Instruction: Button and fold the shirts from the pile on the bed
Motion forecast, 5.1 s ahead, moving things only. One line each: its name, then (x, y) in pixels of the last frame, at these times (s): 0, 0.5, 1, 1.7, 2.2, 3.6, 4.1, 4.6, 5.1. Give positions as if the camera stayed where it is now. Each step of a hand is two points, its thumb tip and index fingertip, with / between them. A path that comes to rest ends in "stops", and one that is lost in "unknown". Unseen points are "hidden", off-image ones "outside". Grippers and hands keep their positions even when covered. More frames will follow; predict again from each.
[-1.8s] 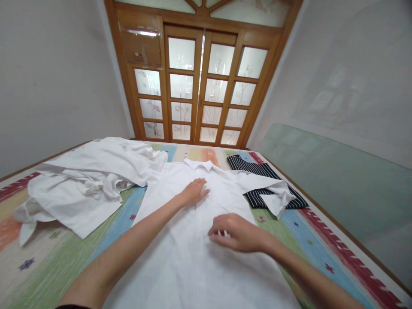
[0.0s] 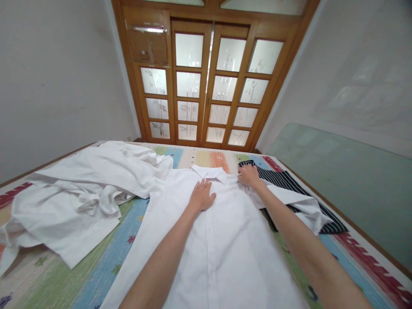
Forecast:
white button-up shirt: (208, 237) (208, 234) (208, 234) (208, 236) (207, 237) (209, 238) (208, 240) (209, 246) (209, 246)
left hand: (215, 194)/(211, 184) (216, 194)/(209, 182) (215, 193)/(207, 181) (201, 180)/(197, 173) (200, 177)/(197, 171) unknown
right hand: (240, 175)/(239, 174) (216, 173)/(216, 171) (215, 170)/(215, 169) (211, 179)/(213, 173) (210, 183)/(214, 175) (285, 185)/(295, 191) (296, 182)/(302, 186) (241, 281)/(230, 247) outside

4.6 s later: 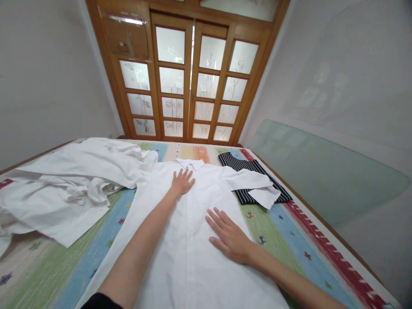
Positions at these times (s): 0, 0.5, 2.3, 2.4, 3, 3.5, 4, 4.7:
white button-up shirt: (189, 221) (189, 221) (189, 221) (189, 221) (189, 221) (189, 221) (189, 216) (189, 208)
left hand: (194, 180)/(192, 172) (193, 178)/(189, 170) (164, 185)/(159, 176) (162, 184)/(155, 175) (160, 184)/(154, 175) (155, 177)/(153, 176) (181, 177)/(183, 175) (186, 165)/(186, 166)
right hand: (212, 239)/(205, 218) (221, 304)/(210, 264) unknown

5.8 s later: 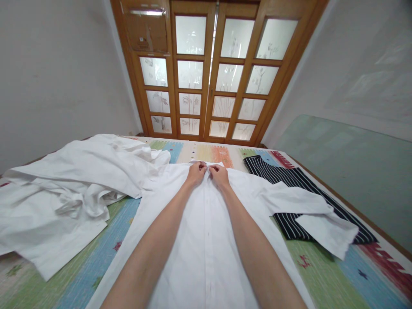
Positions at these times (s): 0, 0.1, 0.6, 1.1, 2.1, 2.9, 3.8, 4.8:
left hand: (205, 168)/(207, 168) (205, 168)/(207, 168) (205, 169)/(207, 168) (205, 167)/(208, 167) (206, 168)/(206, 167) (208, 167)/(199, 164) (209, 169)/(199, 164) (204, 169)/(205, 166)

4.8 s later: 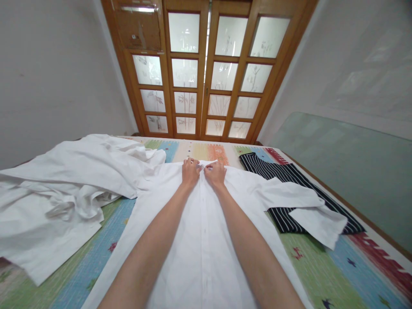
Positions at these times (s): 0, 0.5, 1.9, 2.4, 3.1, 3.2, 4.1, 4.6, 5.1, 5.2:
left hand: (200, 167)/(200, 164) (199, 168)/(202, 168) (190, 172)/(184, 165) (186, 172)/(188, 169) (190, 173)/(186, 167) (190, 173)/(187, 167) (185, 158)/(184, 157) (183, 161)/(186, 159) (182, 163)/(186, 162) (183, 164)/(186, 163)
right hand: (207, 168)/(206, 168) (203, 168)/(202, 170) (205, 176)/(209, 168) (207, 175)/(217, 168) stops

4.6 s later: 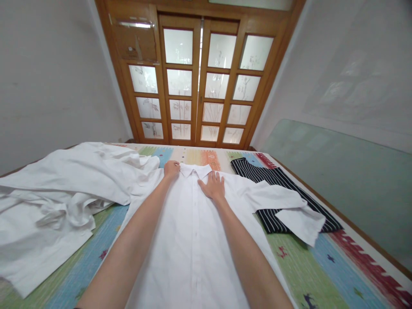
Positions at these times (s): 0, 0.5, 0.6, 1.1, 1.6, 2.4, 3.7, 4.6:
left hand: (177, 167)/(179, 165) (176, 169)/(179, 168) (177, 170)/(180, 169) (183, 179)/(180, 171) (184, 189)/(187, 183) (193, 185)/(195, 184) stops
right hand: (199, 180)/(211, 173) (200, 180)/(209, 170) (199, 180)/(208, 172) (201, 179)/(208, 171) (204, 182)/(201, 180) (198, 184)/(196, 186) stops

